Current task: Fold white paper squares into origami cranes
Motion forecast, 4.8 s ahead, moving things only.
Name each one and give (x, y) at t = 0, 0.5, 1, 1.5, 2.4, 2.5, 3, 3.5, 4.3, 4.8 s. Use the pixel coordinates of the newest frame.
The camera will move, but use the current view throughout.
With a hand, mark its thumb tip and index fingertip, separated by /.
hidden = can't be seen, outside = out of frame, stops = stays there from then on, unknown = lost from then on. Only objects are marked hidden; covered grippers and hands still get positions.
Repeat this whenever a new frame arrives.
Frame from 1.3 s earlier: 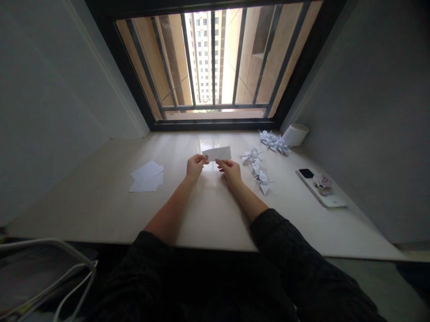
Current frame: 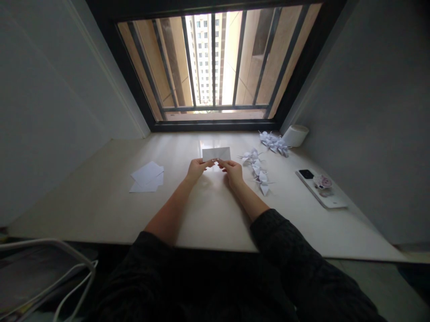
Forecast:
left hand: (215, 160)/(213, 164) (214, 160)/(212, 164) (214, 159)/(213, 160) (216, 160)/(215, 162) (214, 158)/(214, 164) (215, 159)/(214, 164) (214, 158)/(213, 164) (211, 156)/(210, 162) (214, 160)/(214, 164) (206, 154)/(206, 159)

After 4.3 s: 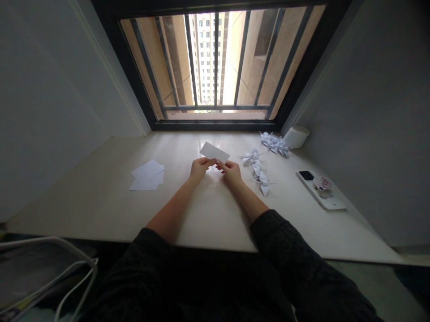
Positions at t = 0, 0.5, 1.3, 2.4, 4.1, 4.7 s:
left hand: (215, 159)/(214, 164) (206, 153)/(206, 158) (210, 154)/(212, 160) (213, 159)/(212, 153) (207, 155)/(204, 158) (207, 154)/(205, 159)
right hand: (218, 161)/(217, 166) (217, 161)/(217, 165) (227, 156)/(226, 163) (223, 158)/(223, 166) (232, 155)/(228, 157) (230, 154)/(227, 159)

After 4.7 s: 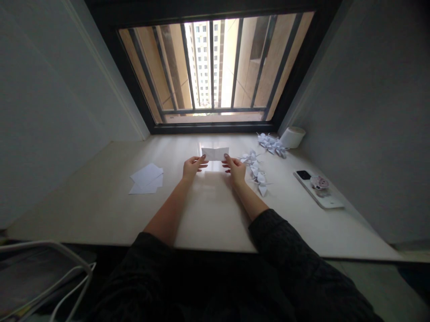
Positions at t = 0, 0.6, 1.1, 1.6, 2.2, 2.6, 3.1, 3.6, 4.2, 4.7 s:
left hand: (205, 156)/(204, 161) (207, 158)/(203, 155) (207, 158)/(204, 155) (206, 158)/(204, 155) (210, 159)/(210, 158) (212, 161)/(211, 164) (213, 160)/(211, 162) (213, 161)/(211, 162) (210, 160)/(209, 161) (209, 160)/(208, 160)
right hand: (228, 156)/(225, 161) (226, 158)/(229, 155) (227, 157)/(228, 156) (227, 157)/(228, 157) (227, 157)/(229, 157) (225, 158)/(225, 158) (215, 164)/(216, 166) (214, 165)/(215, 166) (219, 160)/(220, 164) (221, 161)/(218, 163)

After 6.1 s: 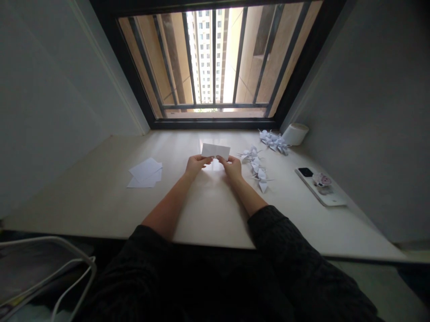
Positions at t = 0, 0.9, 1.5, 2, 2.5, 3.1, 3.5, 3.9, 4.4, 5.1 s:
white origami paper square: (216, 151) (220, 150) (216, 152) (217, 153) (214, 150) (214, 149) (218, 151) (217, 161) (212, 157) (211, 156)
left hand: (213, 158)/(211, 159) (211, 156)/(216, 159) (209, 154)/(205, 146) (212, 157)/(209, 146) (208, 152)/(207, 155) (203, 150)/(201, 157) (208, 154)/(207, 160) (211, 156)/(209, 152) (205, 151)/(202, 152) (209, 153)/(202, 149)
right hand: (219, 156)/(219, 160) (224, 154)/(223, 159) (220, 155)/(220, 160) (220, 156)/(220, 161) (216, 158)/(224, 150) (223, 153)/(222, 158) (229, 151)/(229, 152) (227, 153)/(225, 152) (221, 154)/(223, 148) (218, 157)/(220, 150)

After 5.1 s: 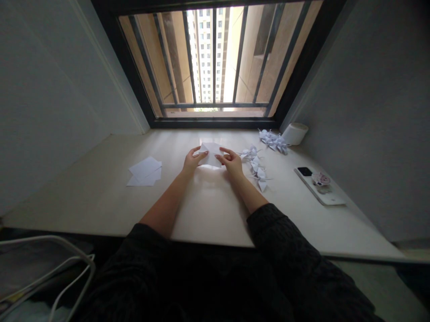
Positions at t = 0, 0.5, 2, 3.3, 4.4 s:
left hand: (209, 152)/(202, 147) (209, 153)/(200, 145) (214, 159)/(214, 157) (212, 154)/(212, 152) (213, 155)/(211, 150)

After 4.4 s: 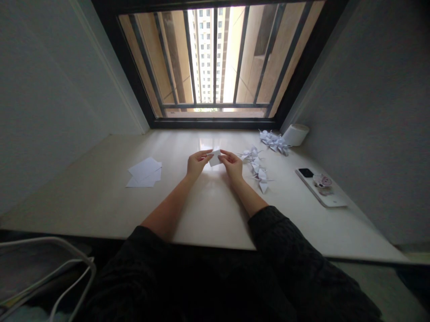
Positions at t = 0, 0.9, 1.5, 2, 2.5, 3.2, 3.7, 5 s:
left hand: (214, 156)/(212, 150) (214, 156)/(213, 151) (215, 158)/(214, 159) (213, 162)/(212, 166) (213, 160)/(212, 164) (213, 159)/(213, 164) stops
right hand: (220, 156)/(221, 150) (221, 155)/(221, 151) (222, 156)/(220, 152) (222, 157)/(218, 154) (216, 158)/(222, 151) (215, 162)/(215, 162) (213, 162)/(215, 164) (223, 155)/(222, 155)

